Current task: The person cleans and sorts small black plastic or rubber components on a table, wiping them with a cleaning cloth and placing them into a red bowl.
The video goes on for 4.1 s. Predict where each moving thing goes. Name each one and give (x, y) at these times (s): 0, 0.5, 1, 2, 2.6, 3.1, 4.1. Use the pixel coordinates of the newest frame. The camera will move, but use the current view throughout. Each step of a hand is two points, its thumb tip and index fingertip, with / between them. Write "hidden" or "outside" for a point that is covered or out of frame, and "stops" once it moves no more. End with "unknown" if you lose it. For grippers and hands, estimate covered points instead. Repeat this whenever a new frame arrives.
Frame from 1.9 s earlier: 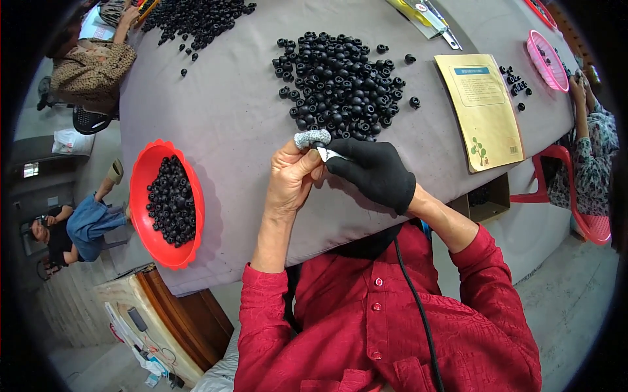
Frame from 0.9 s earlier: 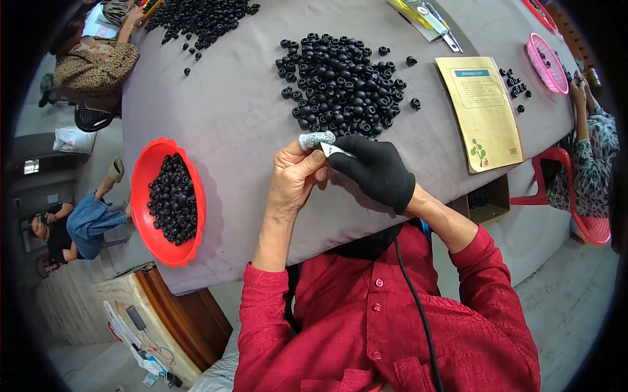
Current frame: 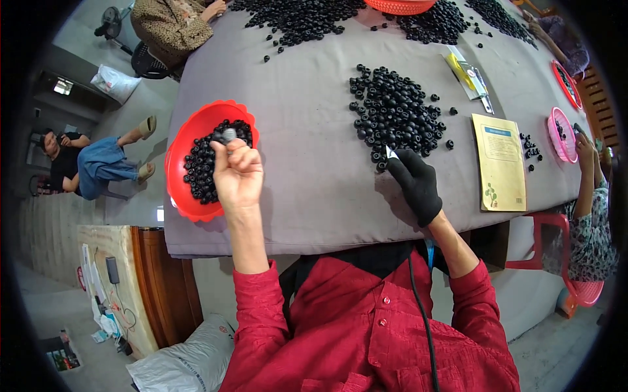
small black rubber component: hidden hidden (355, 125) (387, 157) (378, 149) stops
left hand: (213, 141)/(228, 144) (346, 133)/(347, 129) (357, 130)/(354, 124) (388, 162)/(393, 150) (376, 151)/(381, 143) stops

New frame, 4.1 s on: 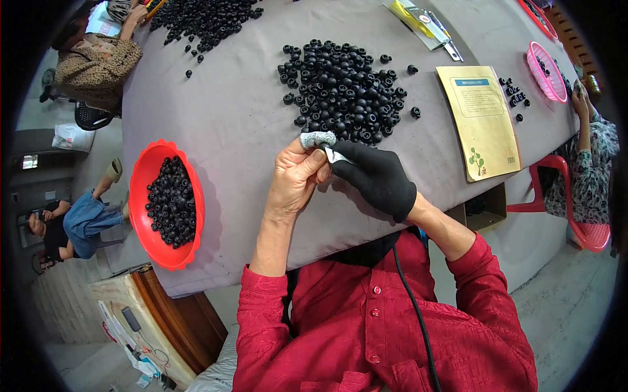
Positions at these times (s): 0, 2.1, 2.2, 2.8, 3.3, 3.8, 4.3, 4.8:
small black rubber component: (323, 147) (324, 148) (324, 148) (323, 149) (325, 151) (310, 142) (161, 183) hidden
left hand: (321, 147)/(329, 139) (320, 150)/(329, 140) (320, 151)/(329, 140) (322, 152)/(329, 142) (323, 153)/(331, 144) (307, 146)/(314, 139) (158, 191)/(166, 186) (234, 128)/(237, 125)
right hand: (339, 165)/(330, 147) (339, 164)/(332, 162) (339, 163)/(333, 160) (337, 167)/(333, 159) (337, 167)/(332, 156) (343, 156)/(337, 146) stops

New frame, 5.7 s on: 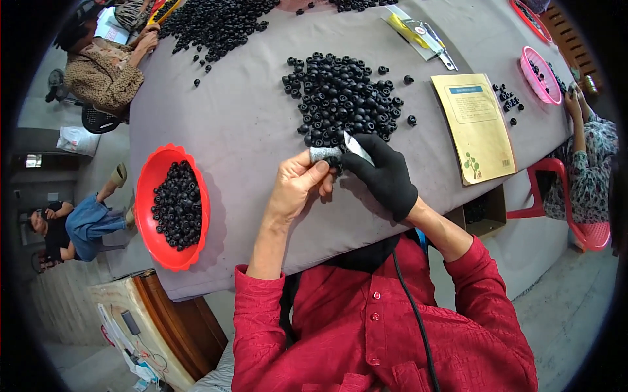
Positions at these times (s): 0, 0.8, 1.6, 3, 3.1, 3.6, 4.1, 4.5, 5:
small metal blade: (355, 147) (352, 150) (349, 154) (334, 166) stops
right hand: (347, 162)/(346, 145) (343, 161)/(347, 144) (341, 169)/(344, 150) (340, 177)/(332, 159) (340, 178)/(332, 160) (339, 176)/(331, 159) (338, 178)/(329, 159) (339, 177)/(330, 161) (338, 177)/(329, 165)

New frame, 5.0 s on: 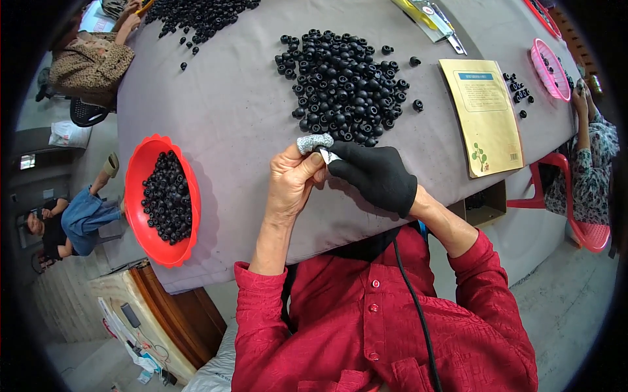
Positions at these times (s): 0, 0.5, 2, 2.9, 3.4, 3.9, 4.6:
small metal blade: (330, 156) (330, 156) (332, 156) (339, 142) (342, 147) (339, 149) (338, 151)
small black rubber component: (319, 149) (320, 149) (320, 148) (174, 188) hidden hidden hidden
left hand: (321, 153)/(326, 139) (323, 152)/(328, 139) (321, 150)/(326, 139) (178, 191)/(169, 180) outside outside outside
right hand: (337, 166)/(327, 152) (335, 175)/(328, 150) (336, 166)/(330, 154) (343, 155)/(340, 144) stops

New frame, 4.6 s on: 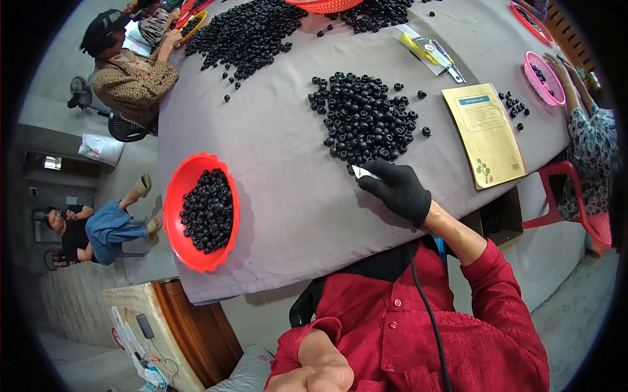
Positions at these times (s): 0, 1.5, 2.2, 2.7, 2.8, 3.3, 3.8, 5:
small black rubber component: hidden hidden (331, 145) (351, 160) (349, 160) stops
left hand: outside (332, 145)/(326, 133) (332, 151)/(328, 138) (349, 162)/(351, 153) stops
right hand: (364, 182)/(362, 169) (363, 179)/(361, 168) (363, 183)/(362, 168) (365, 169)/(358, 163) (364, 170)/(357, 165) (361, 171)/(352, 164) (361, 173)/(351, 165) (360, 175)/(354, 170)

